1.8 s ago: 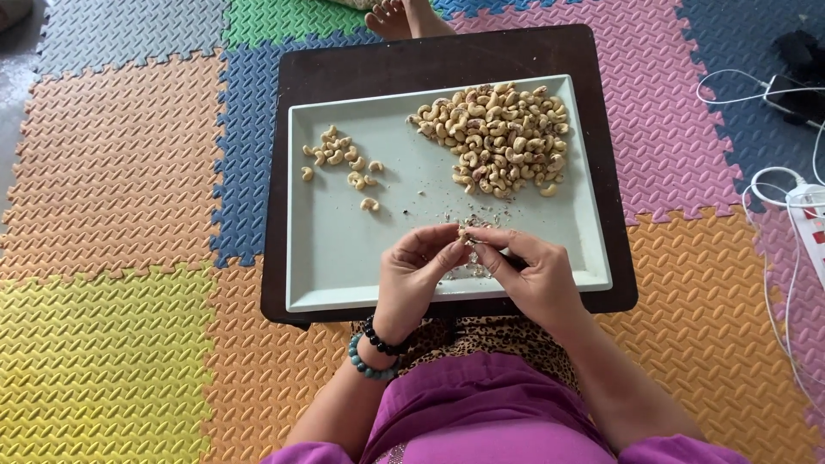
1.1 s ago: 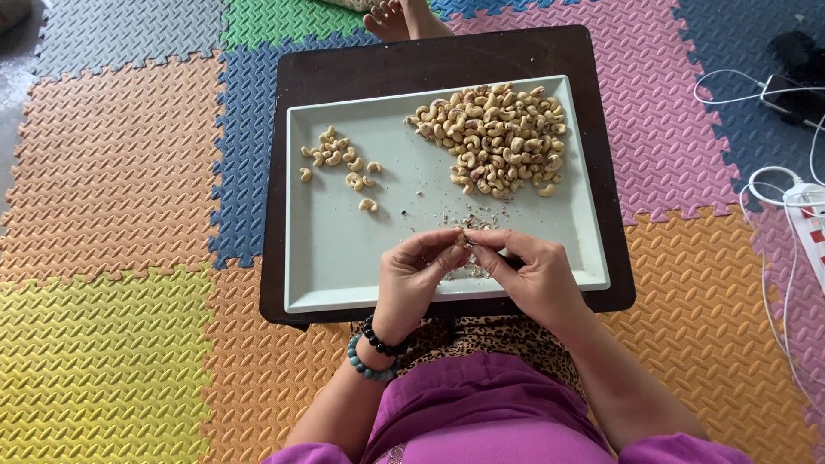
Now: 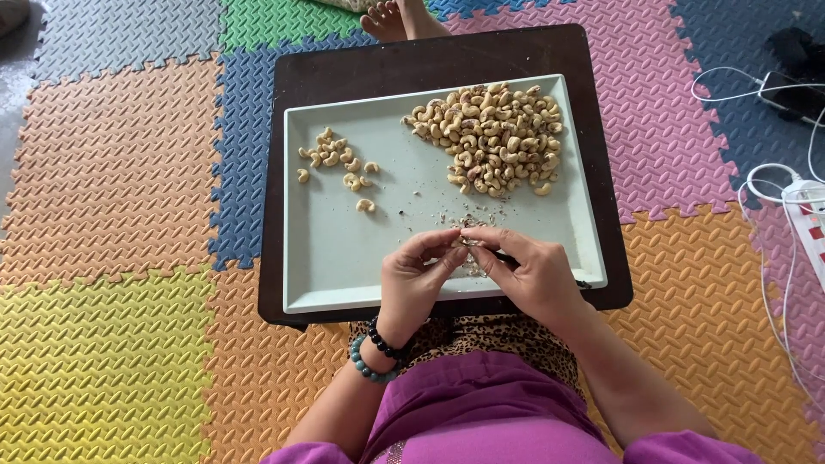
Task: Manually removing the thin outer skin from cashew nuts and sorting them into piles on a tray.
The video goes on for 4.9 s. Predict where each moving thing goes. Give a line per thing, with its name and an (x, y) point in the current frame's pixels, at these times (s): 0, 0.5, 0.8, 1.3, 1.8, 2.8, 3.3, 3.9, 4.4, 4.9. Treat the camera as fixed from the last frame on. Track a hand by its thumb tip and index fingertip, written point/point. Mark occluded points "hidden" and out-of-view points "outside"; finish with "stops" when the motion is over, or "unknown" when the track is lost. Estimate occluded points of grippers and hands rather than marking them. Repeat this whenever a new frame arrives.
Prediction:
small black-handled peeling knife: (511, 259) (520, 260) (520, 257) (512, 254) (508, 259) (508, 257) (521, 253) (538, 246) (541, 243) (548, 241)
left hand: (465, 250)/(457, 230) (460, 248)/(457, 234) (451, 243)/(452, 231) (457, 239)/(454, 226) (452, 240)/(454, 224) (458, 247)/(455, 226) (460, 248)/(456, 227) (387, 146)/(401, 130) (399, 141)/(408, 134) (477, 205)/(477, 193)
right hand: (476, 250)/(468, 231) (471, 245)/(462, 234) (480, 237)/(472, 220) (470, 240)/(462, 223) (470, 243)/(461, 233) (470, 248)/(464, 227) (478, 245)/(468, 233) (508, 227)/(501, 214) stops

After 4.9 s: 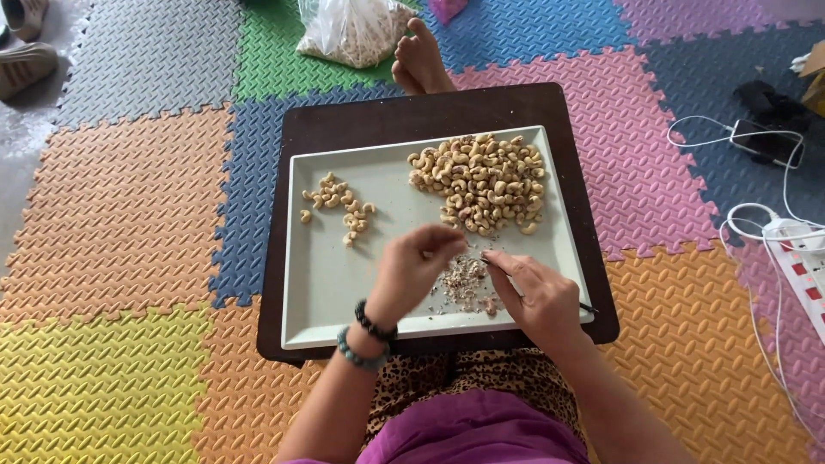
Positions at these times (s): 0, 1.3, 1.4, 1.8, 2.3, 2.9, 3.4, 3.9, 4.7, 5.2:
small black-handled peeling knife: (530, 281) (497, 286) (497, 286) (511, 283) (504, 284) (498, 286) (498, 283) stops
left hand: (464, 246)/(464, 234) (455, 276)/(448, 256) (456, 276)/(448, 257) (457, 277)/(449, 263) (450, 270)/(445, 247) (452, 274)/(449, 257) stops
right hand: (491, 268)/(485, 254) (463, 272)/(458, 253) (462, 271)/(456, 252) (468, 273)/(456, 260) (469, 266)/(464, 253) (458, 269)/(451, 260) (464, 266)/(460, 251) (460, 264)/(456, 255) (463, 258)/(456, 253) (465, 256)/(461, 247)

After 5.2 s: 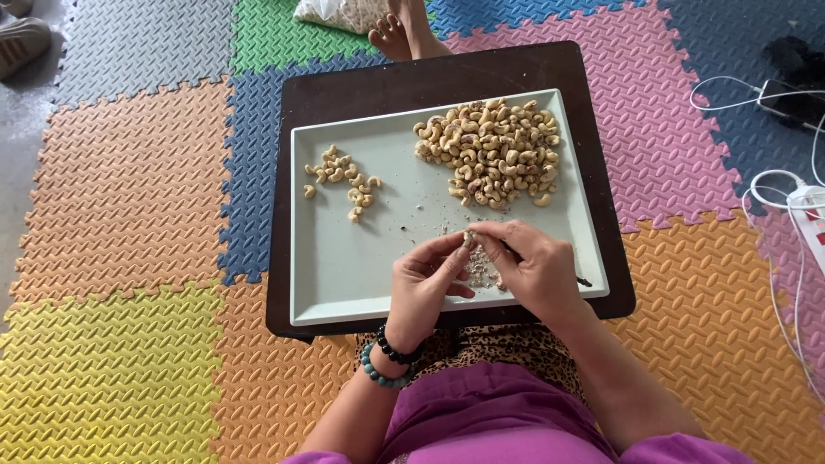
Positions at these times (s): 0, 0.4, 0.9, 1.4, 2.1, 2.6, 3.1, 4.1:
cashew nut: (468, 238) (457, 234) (458, 239) (461, 240) (459, 237) (446, 232) (457, 235) (464, 234)
left hand: (464, 253)/(462, 237) (457, 246)/(455, 228) (457, 248)/(456, 233) (462, 250)/(459, 234) (458, 249)/(456, 231) (437, 235)/(453, 213) (450, 240)/(455, 225) (455, 237)/(463, 233)
right hand: (477, 235)/(472, 225) (467, 243)/(462, 229) (465, 248)/(461, 232) (474, 247)/(468, 232) (474, 248)/(465, 238) (482, 244)/(485, 224) (471, 241)/(468, 227) (478, 235)/(477, 228)

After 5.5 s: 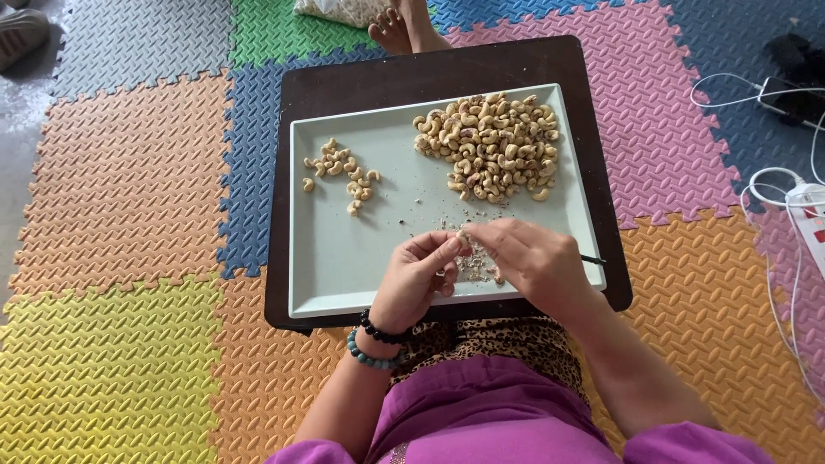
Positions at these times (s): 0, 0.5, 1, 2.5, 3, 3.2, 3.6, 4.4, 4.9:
small black-handled peeling knife: (532, 249) (550, 246) (547, 247) (506, 261) (504, 260) (505, 260) (505, 261) stops
left hand: (456, 238)/(463, 238) (376, 174)/(368, 161) (465, 196)/(460, 187) (454, 247)/(457, 229) (451, 246)/(455, 233) (450, 245)/(449, 230) (446, 246)/(449, 239) (455, 253)/(450, 231) (454, 254)/(451, 231)
right hand: (485, 240)/(471, 227) (511, 228)/(506, 220) (505, 231)/(499, 223) (468, 245)/(463, 227) (468, 247)/(461, 234) (470, 243)/(461, 231) (464, 245)/(458, 229) (461, 250)/(454, 239) (462, 251)/(457, 237)

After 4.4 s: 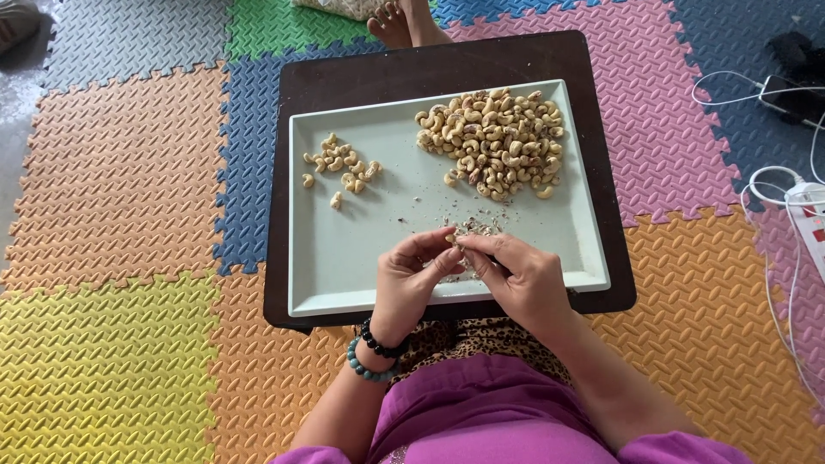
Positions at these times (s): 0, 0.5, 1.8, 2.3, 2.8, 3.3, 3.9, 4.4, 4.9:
small black-handled peeling knife: (505, 268) (504, 265) (507, 261) (514, 260) (522, 257) (511, 259) (519, 259) (509, 259) (518, 260)
left hand: (457, 253)/(452, 230) (456, 254)/(452, 230) (450, 249)/(458, 234) (449, 247)/(460, 235) (446, 245)/(459, 238) (443, 241)/(456, 229) (444, 245)/(455, 235) (451, 247)/(455, 230) (452, 246)/(456, 238)

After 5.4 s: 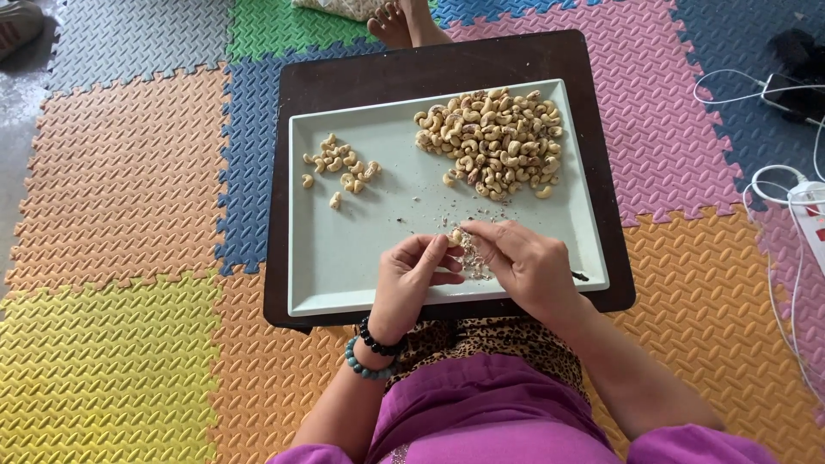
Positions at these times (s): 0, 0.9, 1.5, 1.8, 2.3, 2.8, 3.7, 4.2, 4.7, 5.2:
small black-handled peeling knife: (520, 255) (514, 252) (510, 258) (509, 259) (524, 256) (527, 256) (523, 256) (513, 257) (503, 264) (505, 264)
left hand: (441, 237)/(453, 243) (448, 242)/(453, 229) (456, 253)/(452, 227) (455, 254)/(454, 228) (456, 253)/(456, 230) (455, 253)/(456, 232) (452, 251)/(459, 232) (451, 249)/(449, 229) (443, 242)/(444, 227) (442, 243)/(443, 230)
right hand: (473, 241)/(461, 225) (476, 238)/(465, 226) (467, 248)/(459, 233) (463, 249)/(458, 232) (473, 245)/(460, 236) (472, 251)/(462, 239) (472, 241)/(464, 230) (473, 246)/(467, 227) (459, 251)/(453, 234) (458, 249)/(451, 236)

